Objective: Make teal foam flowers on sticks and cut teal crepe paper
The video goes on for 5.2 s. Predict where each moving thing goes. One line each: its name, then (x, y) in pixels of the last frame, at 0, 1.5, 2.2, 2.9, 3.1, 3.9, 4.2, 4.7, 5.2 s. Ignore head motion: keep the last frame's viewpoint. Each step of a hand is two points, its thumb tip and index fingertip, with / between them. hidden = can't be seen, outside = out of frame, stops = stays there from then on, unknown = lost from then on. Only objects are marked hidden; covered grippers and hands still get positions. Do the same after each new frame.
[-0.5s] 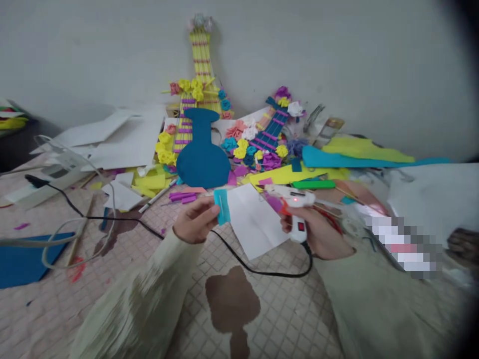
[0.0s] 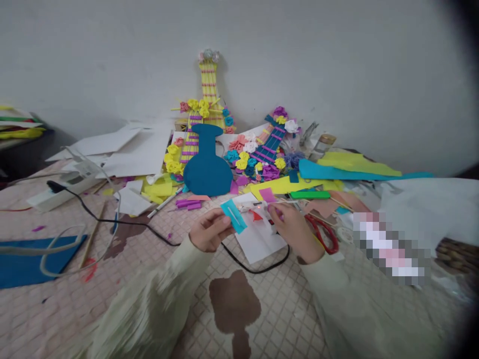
small teal crepe paper strip: (234, 216) (247, 235) (246, 233) (248, 233) stops
wooden stick: (284, 217) (284, 217) (288, 222) (300, 211) (277, 240) (262, 250) (261, 250) stops
left hand: (231, 220)/(229, 213) (251, 234)/(245, 233) (248, 236)/(241, 230) (248, 236)/(246, 225) (249, 236)/(248, 226) (249, 236)/(246, 229) stops
right hand: (269, 211)/(264, 211) (258, 247)/(242, 226) (287, 219)/(290, 230) (296, 217)/(299, 225) (277, 237)/(272, 228) (265, 256)/(254, 240) (263, 260)/(253, 241) (260, 266)/(254, 237) (260, 265)/(249, 241)

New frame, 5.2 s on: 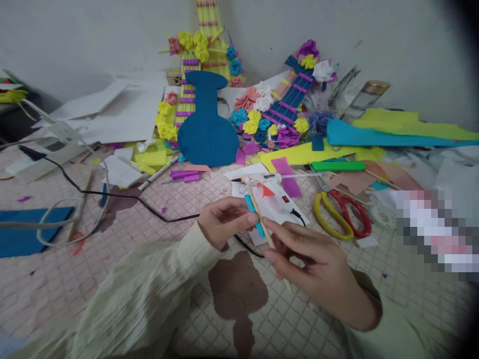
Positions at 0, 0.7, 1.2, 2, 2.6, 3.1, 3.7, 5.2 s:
small teal crepe paper strip: (255, 216) (256, 216) (256, 217) (255, 215) (259, 217) (264, 226) (271, 225) (272, 183)
wooden stick: (269, 236) (274, 237) (271, 239) (280, 238) (334, 199) (327, 200) stops
left hand: (258, 220)/(253, 210) (254, 219)/(253, 208) (256, 220)/(252, 209) (256, 219)/(249, 212) (261, 221)/(263, 205) (266, 227)/(276, 216) (274, 239)/(269, 230) (263, 191)/(263, 190)
right hand: (271, 253)/(257, 223) (277, 250)/(264, 219) (274, 254)/(262, 225) (284, 253)/(277, 219) (329, 192)/(326, 182) (305, 203)/(312, 216) (276, 224)/(270, 218) (275, 190)/(273, 187)

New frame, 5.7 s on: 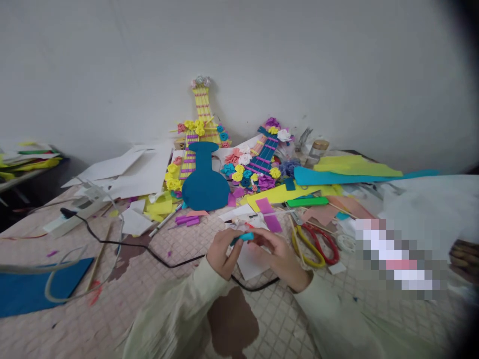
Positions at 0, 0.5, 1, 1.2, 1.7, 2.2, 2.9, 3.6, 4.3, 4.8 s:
small teal crepe paper strip: (245, 237) (244, 245) (245, 249) (246, 247) (245, 242) (248, 245) (249, 252) (250, 250) stops
left hand: (243, 243)/(247, 238) (247, 247)/(249, 249) (248, 249)/(250, 255) (246, 247)/(248, 254) (246, 243)/(248, 247) (247, 245)/(251, 249) (252, 253)/(255, 259) (251, 252)/(251, 253) stops
right hand: (251, 246)/(247, 232) (254, 244)/(248, 240) (253, 243)/(250, 249) (259, 236)/(255, 245) (283, 220)/(284, 222) (284, 218)/(290, 214) (256, 251)/(253, 246) (259, 252)/(257, 253) (257, 254)/(253, 251) (256, 254)/(248, 249)

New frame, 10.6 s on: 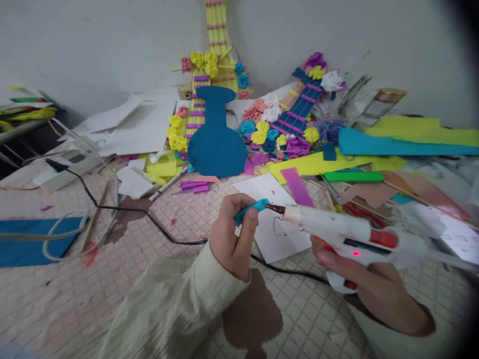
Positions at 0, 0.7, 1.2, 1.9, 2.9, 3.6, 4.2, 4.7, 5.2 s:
small teal crepe paper strip: (253, 209) (241, 200) (263, 211) (274, 219) (273, 223) (270, 227) (267, 226) stops
white hot glue gun: (346, 234) (346, 203) (281, 191) (276, 196) stops
left hand: (252, 210)/(254, 205) (238, 202)/(237, 197) (265, 217)/(261, 206) (272, 223)/(261, 214) (275, 226)/(262, 222) (275, 228)/(269, 227) (274, 227)/(268, 227) (276, 225)/(267, 224) (269, 228)/(266, 222)
right hand: (315, 250)/(323, 258) (323, 212)/(328, 238) (275, 197)/(280, 203) (290, 244)/(279, 244) (292, 241)/(275, 219) (285, 242)/(269, 222) (284, 245)/(267, 224) (285, 242)/(266, 220) (285, 240)/(266, 219)

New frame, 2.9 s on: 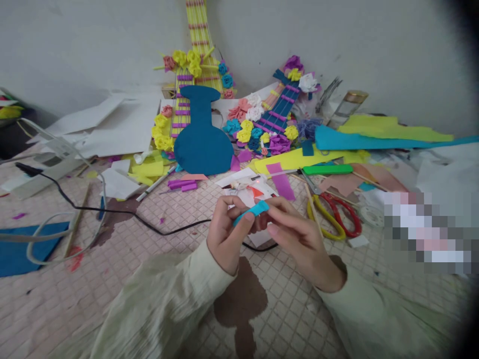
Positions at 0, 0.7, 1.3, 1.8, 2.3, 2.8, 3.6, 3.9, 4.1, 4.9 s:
small teal crepe paper strip: (253, 211) (251, 216) (249, 215) (249, 215) (248, 215) (247, 216) (249, 215) (248, 216) (247, 216) (255, 223)
left hand: (255, 214)/(244, 211) (256, 216)/(252, 216) (255, 216)/(250, 217) (257, 214)/(250, 215) (252, 217)/(249, 212) (251, 217)/(241, 208) (254, 218)/(241, 210) (252, 218)/(241, 210) (249, 218)/(242, 211) (256, 226)/(251, 220)
right hand: (269, 226)/(254, 208) (264, 227)/(249, 211) (264, 231)/(248, 213) (265, 229)/(248, 209) (266, 227)/(248, 208) (268, 227)/(246, 208) (264, 226)/(249, 209) (269, 228)/(247, 209) (268, 229)/(247, 207) (267, 214)/(261, 220)

